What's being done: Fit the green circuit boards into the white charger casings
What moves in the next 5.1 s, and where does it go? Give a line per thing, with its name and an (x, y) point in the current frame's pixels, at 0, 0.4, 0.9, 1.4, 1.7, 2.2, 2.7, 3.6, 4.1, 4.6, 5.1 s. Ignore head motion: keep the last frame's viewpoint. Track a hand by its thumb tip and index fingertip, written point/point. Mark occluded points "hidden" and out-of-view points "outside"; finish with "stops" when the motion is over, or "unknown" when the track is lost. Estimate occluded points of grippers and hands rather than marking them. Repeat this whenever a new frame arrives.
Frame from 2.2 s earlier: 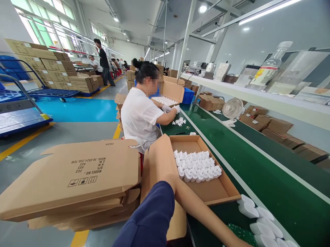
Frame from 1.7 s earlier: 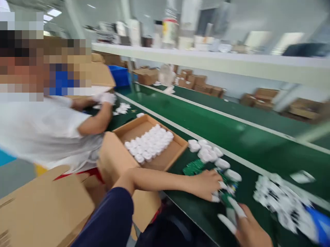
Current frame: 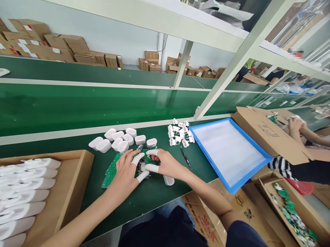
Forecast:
bunch of green circuit boards: (146, 165) (151, 162) (144, 170) (138, 169) (135, 172) (135, 174) (134, 176) (140, 178) (132, 186) (133, 185) (139, 177)
left hand: (145, 169)/(144, 158) (142, 168)/(142, 167) (152, 178)/(149, 157) (144, 176)/(149, 160) (134, 170)/(145, 167) (136, 170)/(144, 170) (139, 173)/(145, 171) (144, 183)/(148, 182) (140, 188)/(148, 190) (139, 184)/(148, 186) (150, 187)/(149, 162)
right hand: (146, 167)/(150, 161) (155, 157)/(151, 154) (153, 168)/(146, 163) (146, 170)/(143, 171) (147, 167)/(146, 168) (140, 174)/(131, 163) (144, 172)/(132, 163) (148, 182)/(141, 177) (140, 187)/(142, 179) (137, 190)/(142, 180) (145, 186)/(141, 163)

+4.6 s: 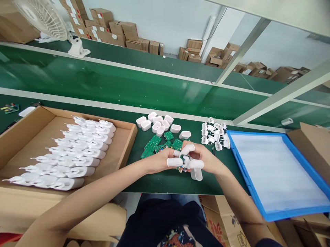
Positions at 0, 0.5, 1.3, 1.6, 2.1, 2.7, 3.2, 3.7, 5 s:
white charger casing: (196, 174) (196, 174) (198, 169) (209, 183) (194, 178) (183, 157) stops
green circuit board: hidden hidden (196, 157) (214, 166) (195, 156) (193, 157) (206, 164) (194, 163) (189, 159)
bunch of green circuit boards: (183, 161) (184, 156) (181, 154) (175, 147) (175, 147) hidden hidden hidden hidden
left hand: (186, 162)/(187, 167) (188, 169)/(187, 147) (184, 165)/(190, 156) (191, 175)/(193, 165) (192, 181)/(193, 178) (183, 163)/(188, 147) (187, 162)/(191, 147) (187, 166)/(192, 147) (185, 166)/(194, 147)
right hand: (183, 166)/(184, 160) (188, 166)/(186, 145) (195, 162)/(199, 153) (225, 170)/(206, 155) (205, 160)/(189, 148) (183, 171)/(192, 148) (203, 181)/(209, 153) (189, 176)/(199, 154) (182, 169)/(192, 151)

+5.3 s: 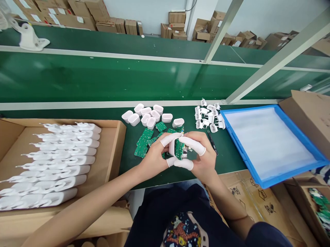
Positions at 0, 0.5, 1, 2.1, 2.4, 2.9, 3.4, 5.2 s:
white charger casing: (175, 148) (180, 149) (178, 149) (180, 153) (181, 152) (185, 153) (183, 152) (180, 151)
green circuit board: (179, 150) (179, 149) (179, 150) (180, 155) (180, 155) (186, 165) (206, 167) (185, 156)
left hand: (181, 160)/(184, 136) (184, 165)/(184, 137) (185, 166)/(185, 138) (184, 165)/(187, 143) (184, 163)/(187, 142) (187, 168)/(192, 147) (187, 173)/(188, 144) (187, 166)/(189, 145)
right hand: (173, 159)/(181, 139) (170, 160)/(176, 139) (173, 162)/(175, 142) (188, 162)/(190, 141) (179, 171)/(184, 145) (180, 177)/(186, 159) (198, 179)/(201, 163) unknown

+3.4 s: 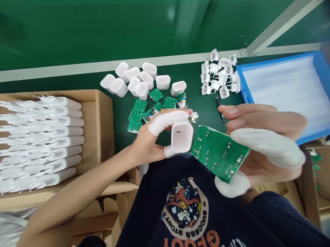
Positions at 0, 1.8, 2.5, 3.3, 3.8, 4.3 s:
white charger casing: (181, 138) (185, 130) (195, 62) outside stops
green circuit board: (219, 153) (185, 132) hidden hidden hidden hidden
green circuit board: hidden hidden (179, 101) (179, 101) (190, 113) (178, 122)
left hand: (186, 152)/(189, 117) (187, 144)/(190, 118) (171, 123)/(174, 96) (161, 107)/(168, 106) (172, 113)/(180, 118) (179, 133)/(186, 124)

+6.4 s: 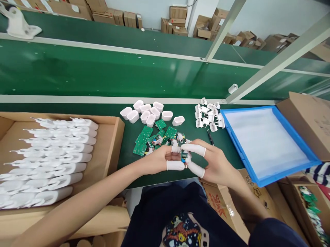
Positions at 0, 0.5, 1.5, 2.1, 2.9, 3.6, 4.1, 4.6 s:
white charger casing: (178, 121) (178, 121) (178, 121) (178, 121) (178, 121) (176, 136) (171, 146) (168, 143)
green circuit board: (185, 157) (186, 160) (187, 161) (185, 155) (183, 131) (174, 120) (188, 123) (180, 130)
left hand: (189, 172)/(192, 161) (189, 172)/(190, 165) (187, 175)/(196, 166) (186, 169)/(191, 154) (177, 147)/(173, 131) (179, 151)/(173, 130) (176, 151)/(180, 131) unknown
right hand: (189, 161)/(180, 148) (187, 169)/(180, 154) (192, 161)/(182, 156) (184, 162)/(179, 146) (181, 132)/(181, 123) (180, 117)/(174, 111) (202, 123)/(181, 107) (189, 133)/(179, 119)

